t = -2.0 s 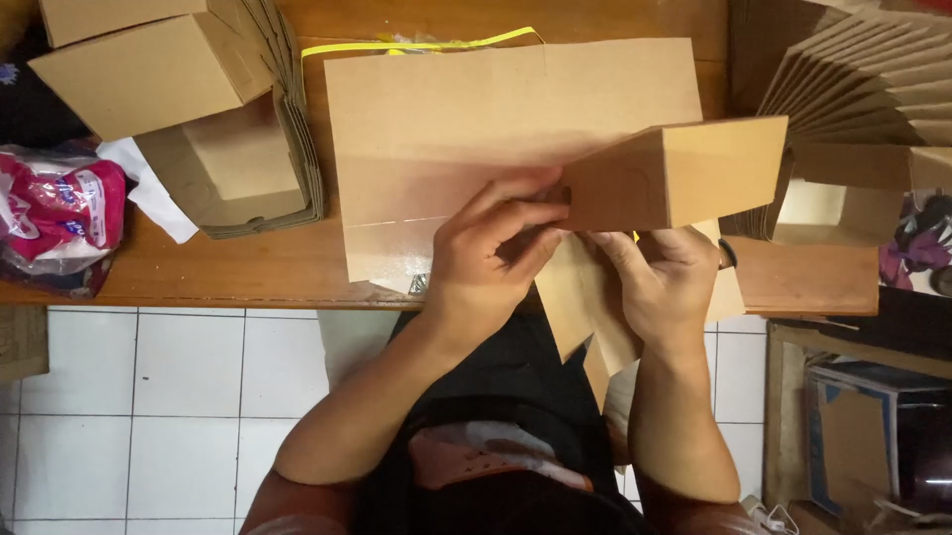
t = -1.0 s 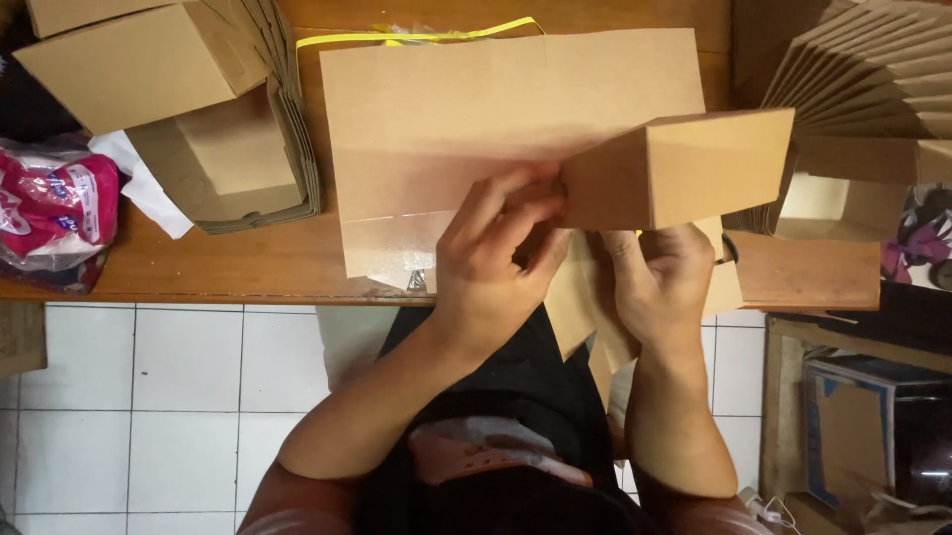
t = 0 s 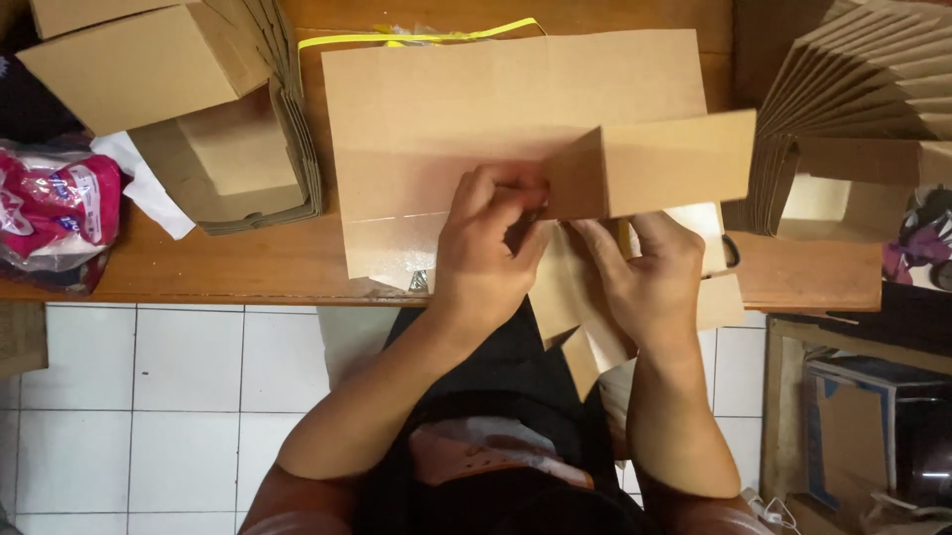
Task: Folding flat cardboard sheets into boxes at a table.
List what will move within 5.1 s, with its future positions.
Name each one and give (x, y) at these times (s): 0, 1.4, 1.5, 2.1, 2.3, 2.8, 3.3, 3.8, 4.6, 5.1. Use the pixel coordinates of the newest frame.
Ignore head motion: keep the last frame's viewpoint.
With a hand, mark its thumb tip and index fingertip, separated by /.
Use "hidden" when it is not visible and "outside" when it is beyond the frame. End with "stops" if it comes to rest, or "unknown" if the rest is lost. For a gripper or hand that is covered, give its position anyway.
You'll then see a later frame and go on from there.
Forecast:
brown cardboard clamshell box: (631, 213) (618, 244) (615, 244) (589, 280) (594, 245) (610, 205) (622, 213) (620, 212) (594, 241) (599, 249)
left hand: (550, 217)/(544, 204) (548, 256)/(538, 246) (550, 261)/(540, 248) (511, 289)/(508, 281) (529, 258)/(522, 245) (545, 214)/(543, 203) (547, 236)/(538, 226) (561, 246)/(550, 244) (518, 259)/(521, 156) (526, 247)/(520, 170)
right hand: (586, 221)/(599, 214) (582, 253)/(592, 254) (582, 261)/(595, 259) (538, 299)/(558, 304) (564, 259)/(584, 266) (578, 204)/(574, 211) (567, 243)/(578, 231) (568, 242)/(581, 260) (553, 234)/(568, 248) (552, 243)/(558, 222)

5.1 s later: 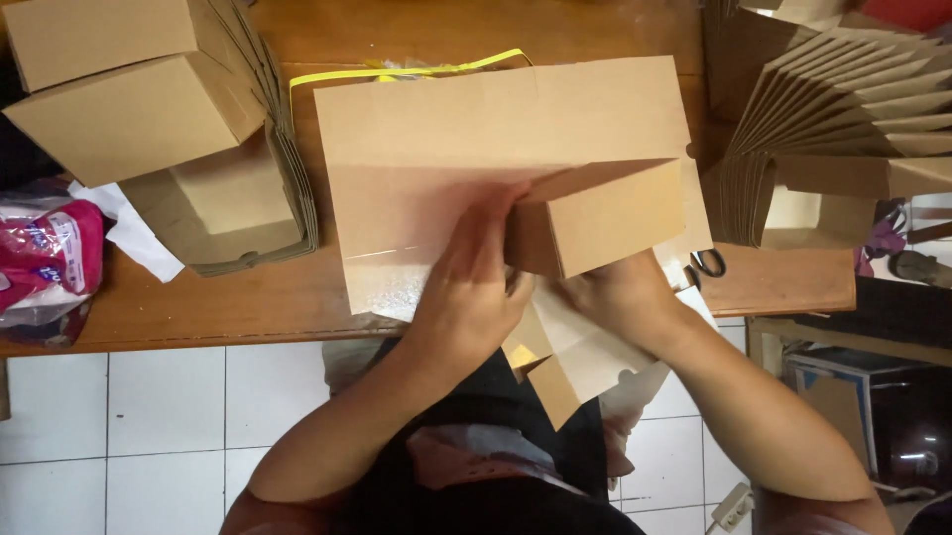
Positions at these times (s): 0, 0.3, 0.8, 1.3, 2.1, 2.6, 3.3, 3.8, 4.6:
brown cardboard clamshell box: (595, 260) (603, 265) (596, 268) (592, 271) (525, 211) (533, 199) (573, 205) (593, 192) (636, 187)
left hand: (523, 262)/(516, 188) (523, 261)/(532, 200) (510, 281)/(516, 204) (525, 249)/(510, 187) (440, 198)/(437, 201) (463, 211)/(443, 98) (511, 232)/(513, 155) (562, 246)/(529, 162) (570, 223)/(577, 190)
right hand: (547, 256)/(552, 235) (583, 260)/(588, 232) (567, 270)/(568, 232) (557, 274)/(553, 238) (717, 210)/(743, 150) (613, 227)/(662, 168) (646, 153)/(657, 162) (714, 187)/(702, 149) (590, 226)/(607, 241)

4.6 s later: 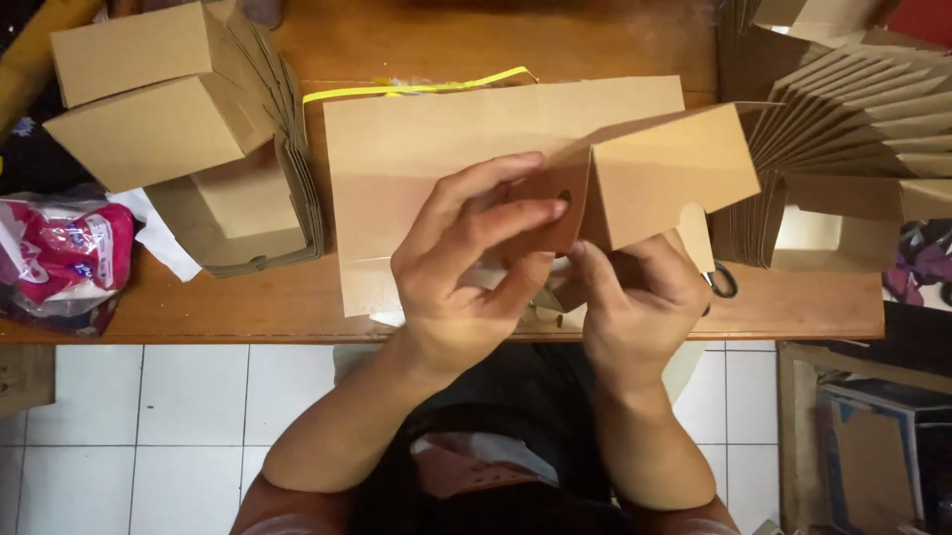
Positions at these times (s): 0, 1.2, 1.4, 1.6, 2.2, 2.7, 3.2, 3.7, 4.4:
brown cardboard clamshell box: (617, 201) (603, 204) (593, 191) (595, 195) (591, 194) (575, 192) (576, 179) (582, 198) (609, 258)
left hand: (542, 233)/(548, 202) (538, 235)/(531, 222) (523, 231)/(523, 227) (515, 244)/(522, 232) (542, 255)/(518, 237) (532, 253)/(524, 246) (532, 251)/(529, 235) (555, 277)/(547, 267) (571, 311)/(554, 218)
right hand: (580, 239)/(596, 254) (552, 260)/(569, 247) (564, 248)/(585, 246) (563, 252)/(581, 245) (558, 253)/(571, 250) (555, 262)/(579, 259) (561, 247)/(571, 236) (598, 261)/(606, 257) (594, 282)/(619, 331)

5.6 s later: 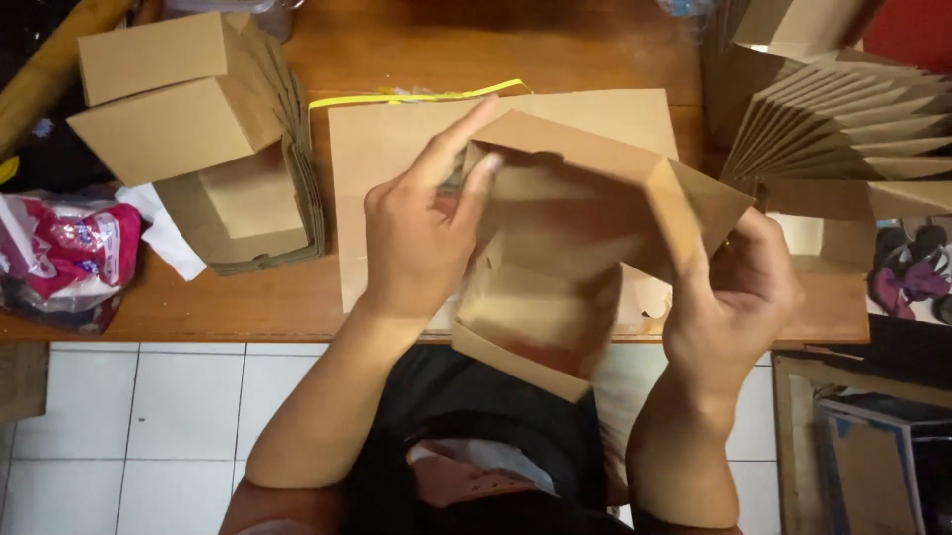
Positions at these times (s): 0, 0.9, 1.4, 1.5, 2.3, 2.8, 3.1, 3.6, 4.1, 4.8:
brown cardboard clamshell box: (580, 238) (555, 186) (545, 191) (546, 191) (554, 245) (575, 253) (570, 262) (554, 246) (553, 265) (539, 266)
left hand: (492, 160)/(489, 104) (544, 240)/(535, 237) (592, 257)/(587, 254) (590, 262)/(588, 253) (594, 322)/(596, 299) (601, 325)/(619, 316) (604, 327)/(600, 320) (596, 297)/(581, 302) (580, 300)/(580, 279) (594, 291)/(578, 295)
right hand: (682, 221)/(710, 202) (652, 269)/(666, 247) (646, 245)/(655, 235) (645, 245)/(647, 237) (646, 292)/(658, 291) (653, 285)/(672, 295) (649, 299)/(665, 297) (656, 286)/(664, 285) (661, 286)/(667, 282) (636, 298)/(654, 289)

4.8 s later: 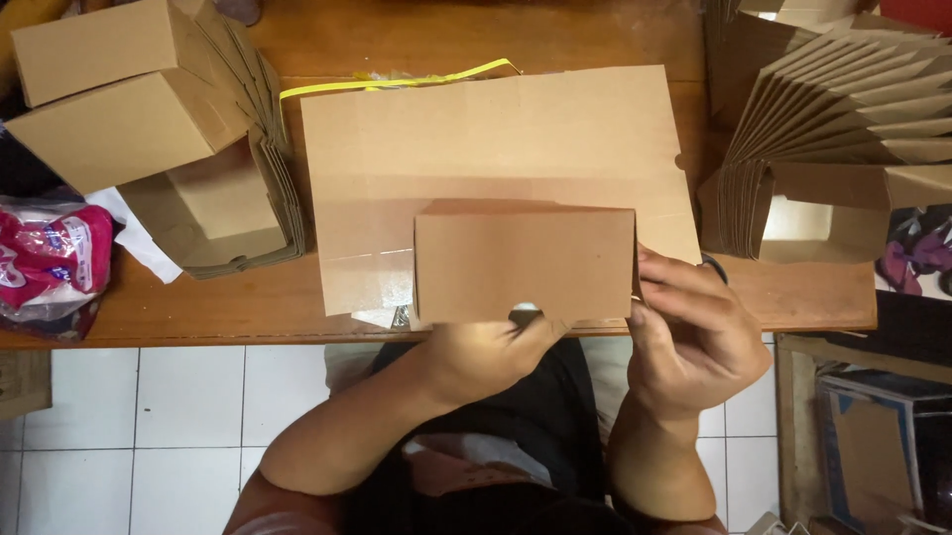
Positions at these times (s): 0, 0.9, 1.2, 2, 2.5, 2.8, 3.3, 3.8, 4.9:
brown cardboard clamshell box: (527, 267) (562, 171) (545, 173) (528, 173) (525, 174) (525, 175) (525, 175) (533, 175) (559, 267)
left hand: (584, 296)/(568, 299) (580, 281)/(576, 230) (571, 269)/(568, 260) (562, 256)/(543, 260) (565, 259)/(547, 256) (567, 260)/(550, 256) (569, 257)/(548, 259) (578, 258)/(570, 251) (438, 290)/(472, 174)
right hand: (630, 301)/(650, 289) (591, 271)/(590, 250) (573, 274)/(660, 247) (561, 263)/(641, 220) (565, 259)/(636, 217) (567, 257)/(639, 214) (568, 257)/(639, 217) (566, 265)/(652, 220) (644, 390)/(678, 255)

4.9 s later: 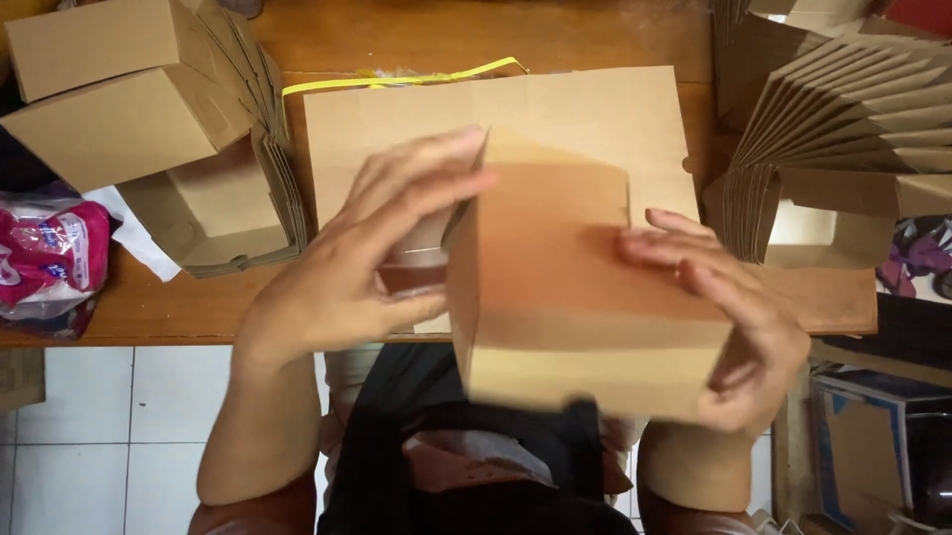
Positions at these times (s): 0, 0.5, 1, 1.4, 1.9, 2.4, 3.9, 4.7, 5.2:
brown cardboard clamshell box: (573, 275) (584, 241) (590, 229) (595, 210) (290, 190) (211, 347) (200, 249) (177, 236) (202, 221)
left hand: (448, 295)/(488, 180) (494, 351)/(494, 233) (499, 304)/(463, 189) (423, 299)/(419, 180) (178, 247)/(105, 188) (158, 314)/(174, 254) (184, 304)/(145, 257) (158, 285)/(115, 242) (166, 252)/(149, 243)
right hand: (656, 400)/(697, 267) (679, 335)/(668, 255) (689, 322)/(682, 242) (596, 257)/(584, 261) (344, 262)/(330, 254) (215, 308)/(225, 170) (272, 354)/(213, 304) (213, 311)/(163, 314) (265, 283)/(221, 287)

